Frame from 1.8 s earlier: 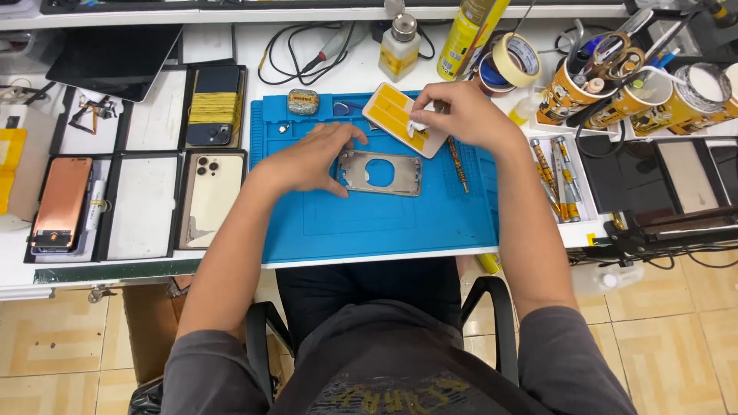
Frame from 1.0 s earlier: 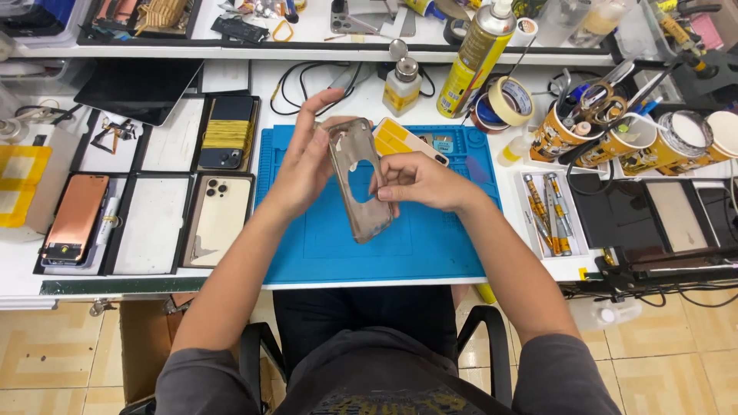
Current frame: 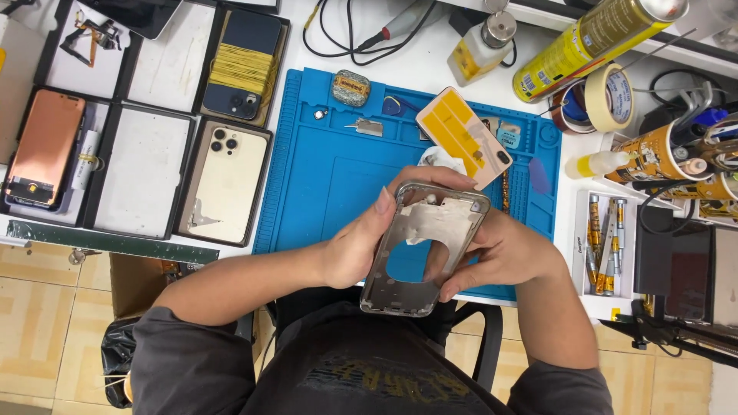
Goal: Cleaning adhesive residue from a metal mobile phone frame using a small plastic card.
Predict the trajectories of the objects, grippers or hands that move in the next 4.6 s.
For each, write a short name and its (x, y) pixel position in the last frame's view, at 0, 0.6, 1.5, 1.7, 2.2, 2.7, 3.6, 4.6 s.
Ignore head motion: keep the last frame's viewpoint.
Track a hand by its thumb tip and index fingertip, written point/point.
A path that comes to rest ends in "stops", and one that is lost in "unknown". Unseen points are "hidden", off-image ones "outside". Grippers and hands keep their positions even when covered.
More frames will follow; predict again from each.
metal phone frame: (422, 250) (422, 247) (398, 188) (400, 165) (404, 141) (426, 138) (390, 125) (404, 144)
left hand: (365, 168)/(431, 159) (381, 171)/(444, 166) (389, 173)/(415, 115) (406, 155)/(401, 104) (394, 130)/(361, 71) (403, 127)/(375, 65) (356, 98)/(414, 68) (373, 100)/(420, 72)
right hand: (436, 294)/(429, 275) (437, 295)/(432, 279) (453, 171)/(438, 144) (417, 212)/(423, 116) (423, 185)/(434, 112) (441, 177)/(469, 105) (525, 180)/(543, 189) (457, 188)/(454, 175)

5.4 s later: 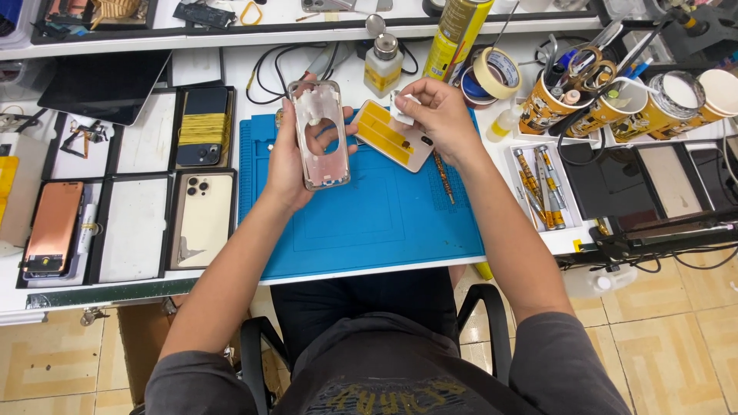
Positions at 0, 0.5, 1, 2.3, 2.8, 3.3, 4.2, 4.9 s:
metal phone frame: (322, 135) (349, 170) (348, 172) (352, 184) (352, 185) (351, 176) (345, 173) (341, 171)
small white wipe: (400, 110) (405, 54) (389, 42) (362, 137) (343, 146) (369, 119) (343, 142) (334, 179)
left hand: (287, 103)/(326, 85) (331, 123)/(370, 133) (324, 120)/(360, 123) (326, 131)/(378, 155) (340, 139)/(367, 158) (322, 122)/(375, 148) (314, 123)/(356, 133) (314, 115)/(365, 122)
right hand: (396, 100)/(400, 98) (401, 49)/(398, 40) (383, 40)/(387, 40) (359, 134)/(355, 130) (341, 141)/(335, 138) (360, 115)/(358, 111) (345, 141)/(343, 135) (332, 178)/(326, 174)

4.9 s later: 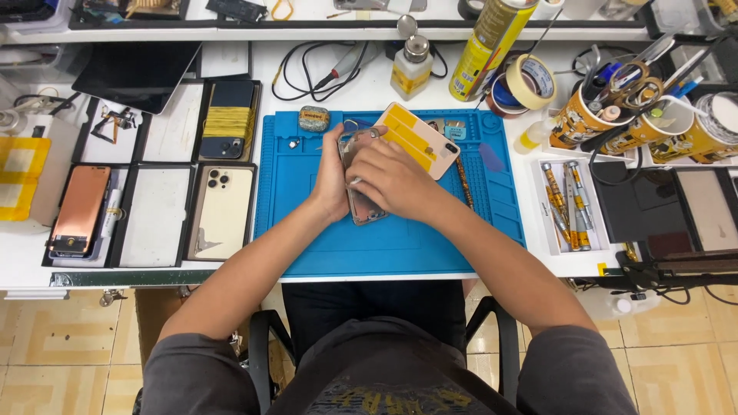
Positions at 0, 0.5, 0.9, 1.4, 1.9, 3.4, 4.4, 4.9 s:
metal phone frame: (362, 176) (360, 173) (360, 174) (357, 171) (354, 167) (357, 169) (363, 171) (375, 163)
small white wipe: (354, 182) (352, 194) (354, 199) (362, 203) (367, 197) (385, 173) (384, 156) (417, 152)
left hand: (339, 118)/(391, 127) (340, 117)/(390, 119) (338, 118)/(392, 118) (332, 118)/(380, 119) (320, 119)/(366, 114) (322, 119)/(372, 116) (327, 117)/(381, 119) (346, 134)/(364, 117)
right hand: (352, 183)/(347, 179) (356, 194)/(353, 190) (358, 200)/(351, 194) (361, 206)/(356, 200) (367, 198)/(364, 195) (381, 173)/(378, 170) (383, 150)/(383, 141) (414, 154)/(410, 144)

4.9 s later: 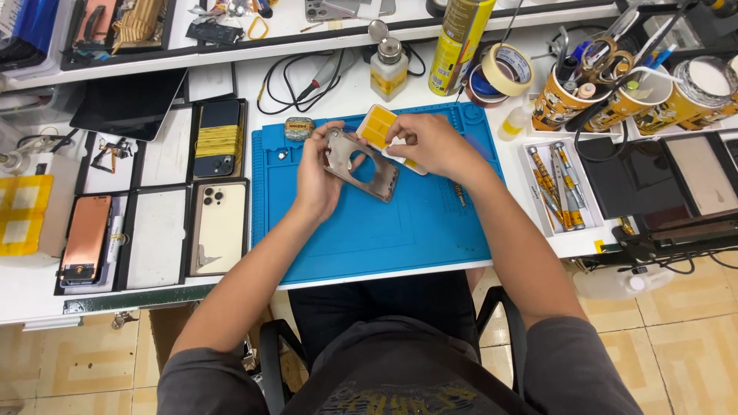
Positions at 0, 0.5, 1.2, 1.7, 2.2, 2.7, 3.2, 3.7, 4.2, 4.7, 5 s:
metal phone frame: (360, 165) (348, 196) stops
small white wipe: (397, 150) (390, 162) (374, 172) (361, 175) (367, 170) (361, 174) (373, 173) (365, 170) (360, 171) (370, 174) (356, 177)
left hand: (326, 140)/(343, 122) (360, 230)/(361, 171) (363, 212)/(369, 194) (383, 229)/(383, 206) (382, 225)/(383, 205) (453, 274)/(442, 267) (442, 264)/(427, 257) (336, 230)/(335, 175) stops
right hand: (394, 151)/(389, 143) (389, 158)/(384, 151) (370, 176)/(362, 161) (361, 178)/(351, 164) (366, 174)/(359, 164) (358, 175)/(354, 173) (370, 175)/(369, 172) (360, 173)/(358, 170) (357, 173)/(353, 170) (368, 173)/(362, 169) (355, 176)/(350, 174)

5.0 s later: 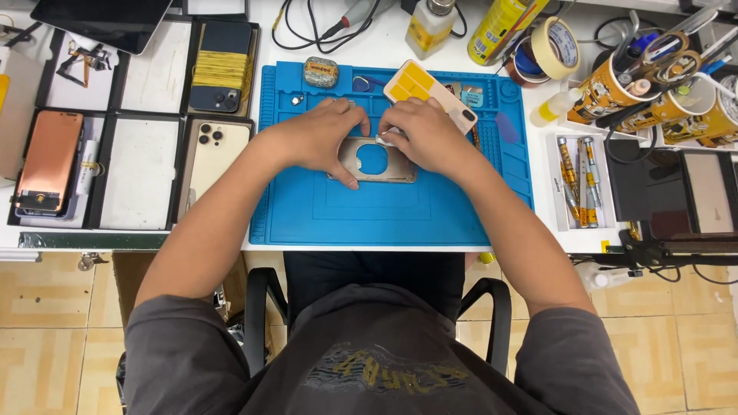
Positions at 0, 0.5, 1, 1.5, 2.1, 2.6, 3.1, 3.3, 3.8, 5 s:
small white wipe: (386, 137) (367, 135) (397, 139) (416, 144) (401, 145) (377, 142) (376, 140) (390, 145) (371, 141) (381, 143)
left hand: (355, 191)/(363, 135) (338, 190)/(341, 135) (342, 187)/(350, 135) (352, 186)/(370, 129) (353, 190)/(373, 127) (352, 189)/(355, 146) (353, 191)/(353, 152) stops
right hand: (385, 136)/(381, 133) (369, 135)/(366, 132) (395, 139)/(391, 132) (414, 141)/(410, 138) (400, 137)/(397, 135) (381, 137)/(379, 137) (378, 135)/(374, 134) (390, 137)/(389, 135) (375, 137)/(372, 136) (385, 137)/(383, 138)

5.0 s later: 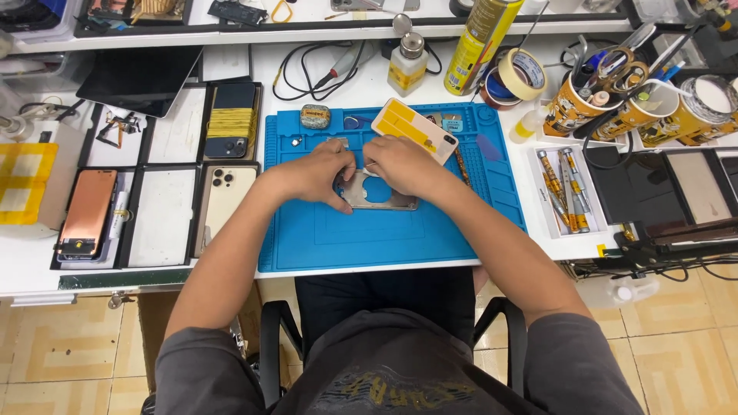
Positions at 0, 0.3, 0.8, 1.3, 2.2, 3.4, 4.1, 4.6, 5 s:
small white wipe: (370, 172) (362, 173) (382, 173) (376, 173) (379, 172) (407, 171) (390, 175) (401, 174) (407, 173)
right hand: (373, 166)/(372, 168) (366, 166)/(363, 168) (381, 166)/(379, 165) (376, 167)/(373, 168) (377, 167)/(377, 170) (406, 169)/(404, 170) (388, 168)/(385, 171) (400, 170)/(397, 171) (405, 170)/(405, 172)

